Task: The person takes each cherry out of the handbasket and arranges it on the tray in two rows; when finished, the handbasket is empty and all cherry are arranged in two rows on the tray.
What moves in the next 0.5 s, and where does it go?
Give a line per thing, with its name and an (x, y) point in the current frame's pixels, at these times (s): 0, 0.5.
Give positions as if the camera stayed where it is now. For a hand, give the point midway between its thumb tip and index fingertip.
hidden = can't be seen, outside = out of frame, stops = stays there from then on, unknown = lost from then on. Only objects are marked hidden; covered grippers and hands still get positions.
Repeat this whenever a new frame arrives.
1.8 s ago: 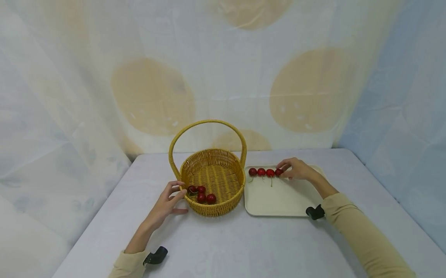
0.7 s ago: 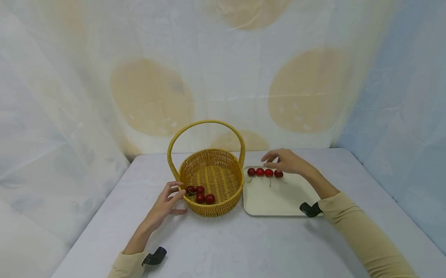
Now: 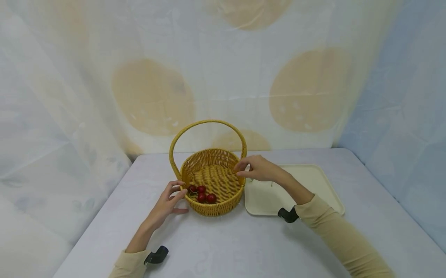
right hand: (237, 173) (224, 180)

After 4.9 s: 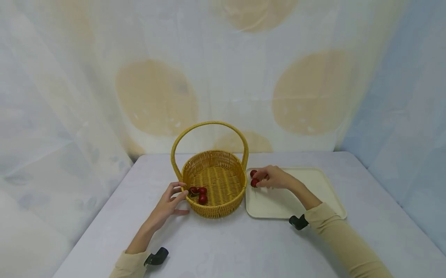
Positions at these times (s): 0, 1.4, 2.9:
right hand: (256, 182) (256, 176) (218, 185)

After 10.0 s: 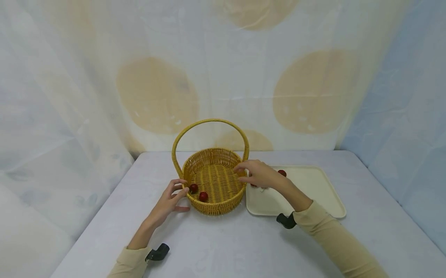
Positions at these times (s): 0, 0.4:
right hand: (236, 176) (224, 179)

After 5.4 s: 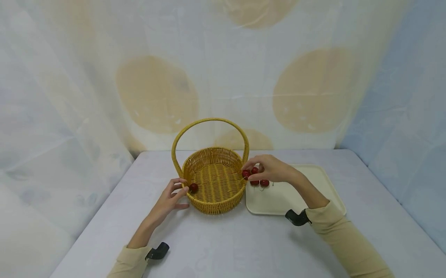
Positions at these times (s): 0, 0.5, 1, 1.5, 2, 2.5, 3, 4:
red cherry: (246, 175) (260, 178) (274, 179) (276, 182) (275, 182) (275, 183) (275, 183) hidden
right hand: (247, 175) (261, 178) (274, 180) (276, 182) (275, 181) (269, 174) (254, 175) (224, 180)

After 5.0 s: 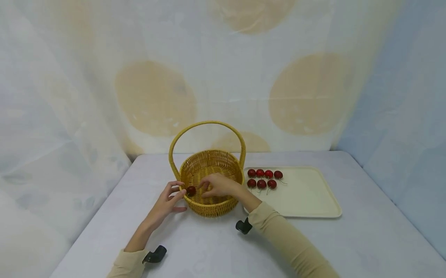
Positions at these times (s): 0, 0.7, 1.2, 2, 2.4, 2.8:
dark red cherry: (191, 191) (191, 189) (191, 191) (193, 191) (194, 188) (203, 185)
right hand: (201, 192) (193, 190) (192, 192) (194, 192) (195, 189) (204, 187)

